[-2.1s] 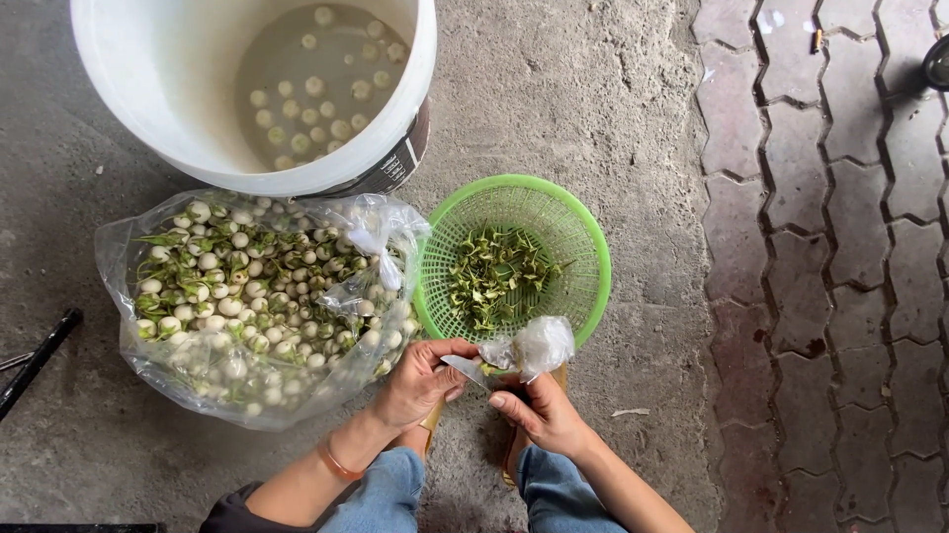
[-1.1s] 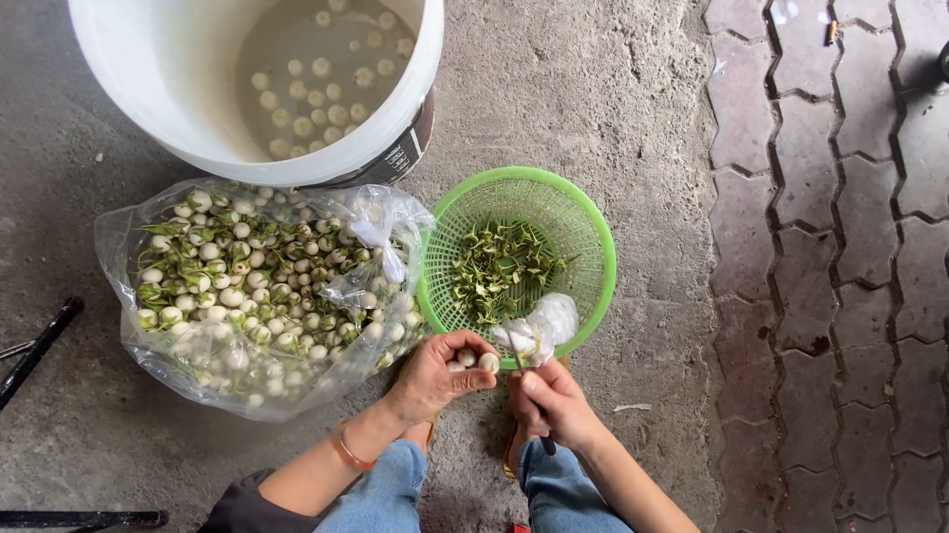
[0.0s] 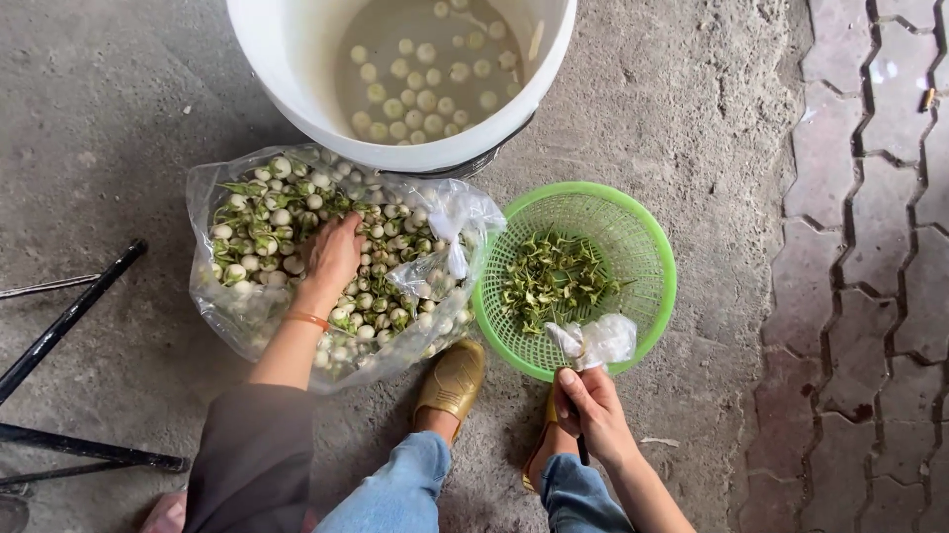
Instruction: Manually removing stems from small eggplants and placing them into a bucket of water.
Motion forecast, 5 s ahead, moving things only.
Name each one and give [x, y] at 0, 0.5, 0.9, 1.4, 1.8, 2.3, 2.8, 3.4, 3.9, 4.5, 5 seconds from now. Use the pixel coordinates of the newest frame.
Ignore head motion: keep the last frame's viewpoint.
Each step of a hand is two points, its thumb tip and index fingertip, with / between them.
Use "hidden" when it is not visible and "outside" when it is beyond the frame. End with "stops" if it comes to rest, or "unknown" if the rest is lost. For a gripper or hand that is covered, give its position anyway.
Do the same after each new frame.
small knife with dark handle: [574, 388] [565, 392] [556, 391] [535, 396] [532, 401] [596, 390] [588, 395] [579, 369] [573, 380] [565, 397] [547, 388]
handful of small white eggplants: hidden [334, 241] [502, 329] [516, 360] [520, 381] [531, 385] [365, 198] hidden hidden hidden hidden
small round white eggplant: hidden hidden hidden hidden hidden hidden hidden hidden [349, 285] [529, 326] [545, 364]
left hand: [360, 242]/[362, 222] [353, 245]/[349, 234] [492, 337]/[509, 314] [533, 387]/[545, 361] [540, 410]/[549, 384] [537, 404]/[560, 377] [394, 200]/[390, 167] [366, 296]/[364, 276] [352, 292]/[355, 274] [526, 344]/[536, 313] [542, 381]/[552, 352]
right hand: [563, 372]/[562, 412] [557, 372]/[562, 415] [542, 392]/[532, 379] [543, 412]/[542, 422] [541, 420]/[536, 383] [596, 393]/[581, 352] [588, 373]/[583, 412] [576, 343]/[572, 375] [569, 347]/[566, 385] [560, 398]/[554, 361] [549, 401]/[552, 385]

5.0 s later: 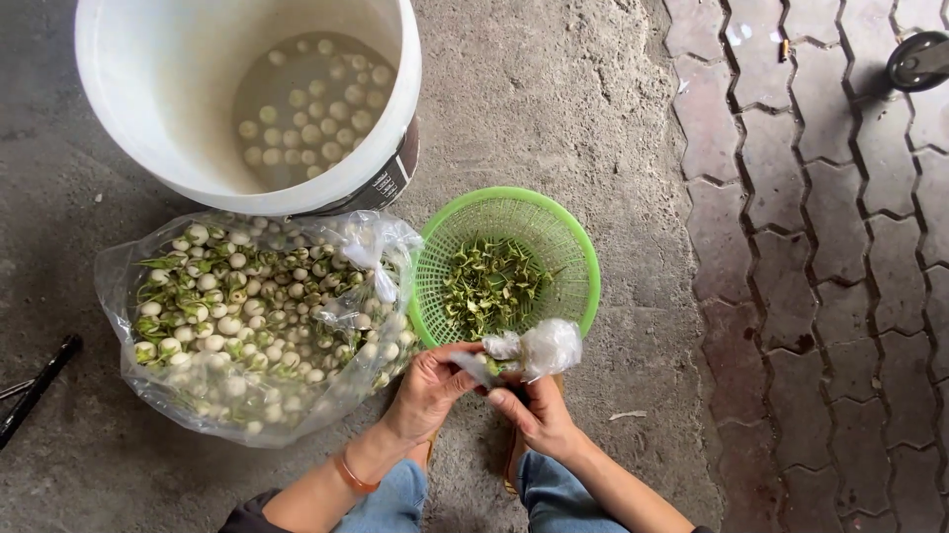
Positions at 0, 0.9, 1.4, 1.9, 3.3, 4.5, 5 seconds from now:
small knife with dark handle: [492, 385] [524, 388] [514, 392] [518, 385] [487, 385] [492, 363] [515, 384]
left hand: [479, 379]/[487, 349] [474, 363]/[476, 333] [451, 369]/[460, 346] [311, 317]/[296, 309] [469, 379]/[471, 362] unknown
right hand: [495, 397]/[498, 382] [512, 365]/[518, 391] [501, 376]/[511, 402] [500, 361]/[513, 400] [488, 396]/[483, 383] [505, 377]/[489, 339] [506, 373]/[518, 409]

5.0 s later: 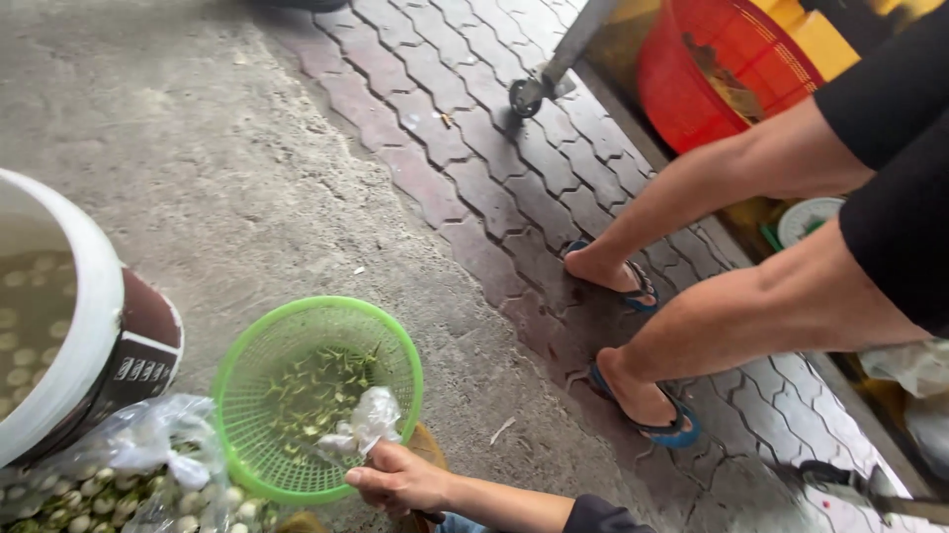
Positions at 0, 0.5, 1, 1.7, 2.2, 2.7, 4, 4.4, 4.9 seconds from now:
small knife with dark handle: [363, 477] [346, 481] [364, 478] [343, 494] [357, 499] [374, 461] [331, 512] [349, 500] [352, 496]
handful of small white eggplants: hidden [141, 522] [284, 466] [297, 501] [302, 486] [281, 506] hidden hidden hidden
right hand: [348, 473]/[380, 497] [333, 490]/[367, 510] [352, 485]/[380, 509] [348, 510]/[337, 494] [360, 503]/[374, 509] [356, 460]/[386, 488] [334, 521]/outside [356, 512]/[365, 519] [362, 507]/[350, 490]

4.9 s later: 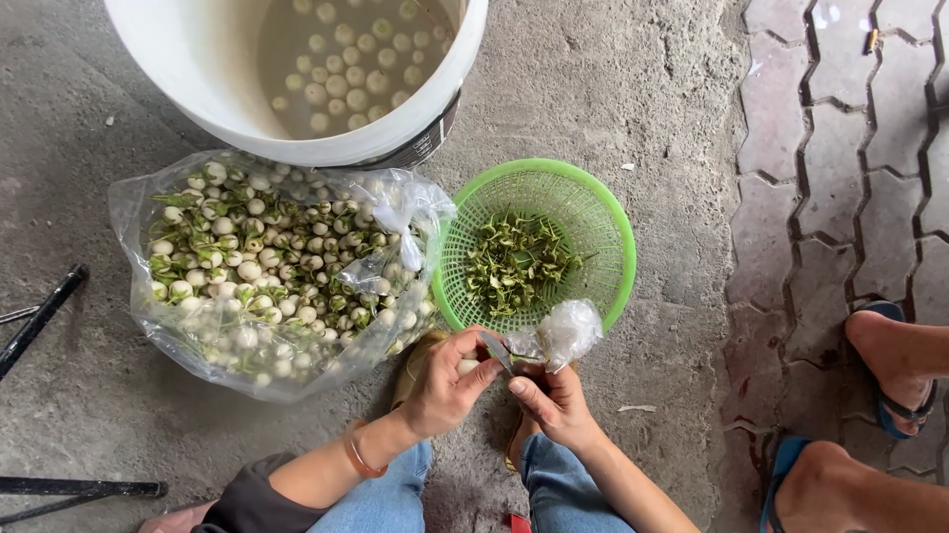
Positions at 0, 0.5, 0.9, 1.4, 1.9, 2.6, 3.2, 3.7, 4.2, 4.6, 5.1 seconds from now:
small knife with dark handle: [513, 370] [523, 379] [511, 379] [527, 382] [511, 381] [511, 368] [546, 363] [532, 337] [527, 347] [516, 367] [523, 375]
handful of small white eggplants: hidden hidden hidden hidden hidden hidden hidden hidden [294, 248] [429, 295] [492, 358]
left hand: [503, 366]/[511, 351] [501, 366]/[508, 359] [493, 366]/[496, 351] [504, 374]/[510, 362] [489, 366]/[491, 343] [502, 364]/[504, 349] [474, 336]/[490, 331] [324, 262]/[319, 258] [299, 243]/[300, 246] [431, 295]/[443, 279] [508, 362]/[517, 341]
right hand: [516, 386]/[514, 364] [526, 384]/[513, 369] [511, 391]/[528, 412] [533, 390]/[518, 385] [510, 395]/[517, 409] [510, 383]/[503, 355] [550, 350]/[528, 321] [535, 322]/[533, 342] [525, 330]/[529, 347] [509, 356]/[516, 387] [523, 387]/[520, 383]

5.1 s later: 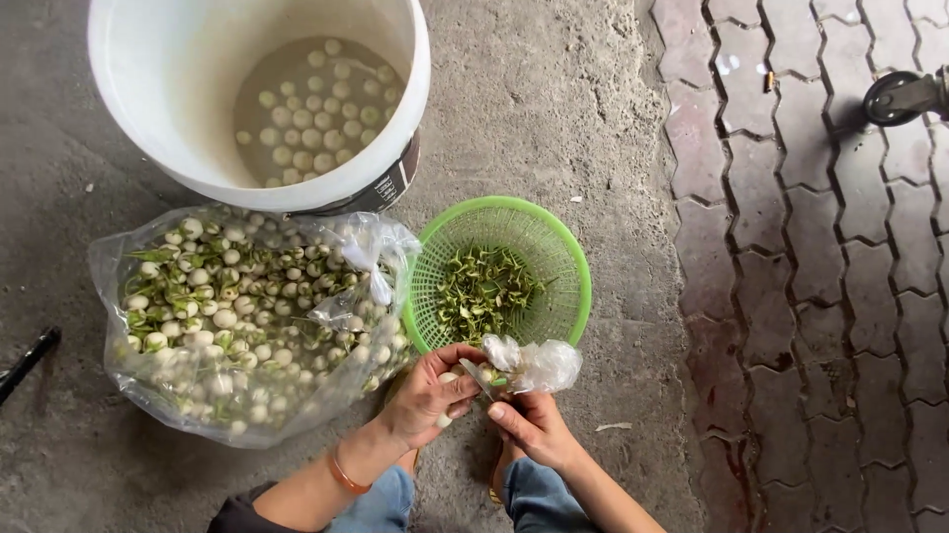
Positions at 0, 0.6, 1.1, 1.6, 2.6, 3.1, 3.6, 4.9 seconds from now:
small knife with dark handle: [494, 397] [511, 397] [523, 383] [506, 372] [482, 394] [473, 400] [517, 398] hidden
left hand: [476, 384]/[485, 364] [487, 387]/[493, 371] [369, 328]/[365, 328] [291, 319]/[294, 311] [463, 386]/[473, 362] [467, 411]/[468, 380] [468, 397]/[472, 363] [467, 393]/[476, 356]
right hand: [493, 408]/[491, 406] [517, 387]/[503, 383] [523, 370]/[535, 349] [499, 367]/[505, 386] [480, 406]/[470, 382] [482, 419]/[480, 391] [505, 401]/[499, 382] unknown

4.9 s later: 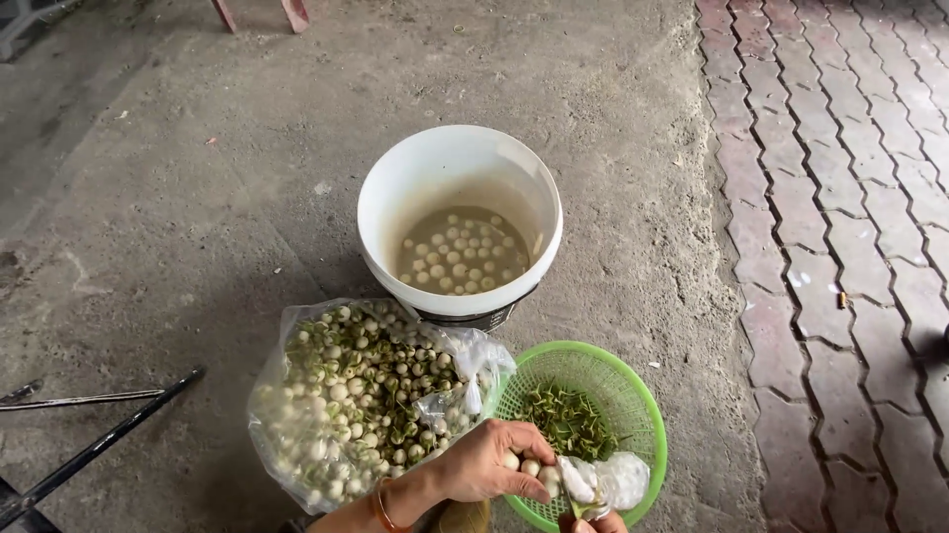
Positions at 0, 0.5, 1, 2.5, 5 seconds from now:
small knife with dark handle: hidden [587, 490] hidden outside [575, 498]
handful of small white eggplants: [534, 472] [530, 404] hidden hidden hidden
left hand: [545, 500]/[555, 471] [549, 421]/[552, 405] [394, 402]/[395, 391] [525, 523]/[528, 497] [401, 420]/[403, 412]

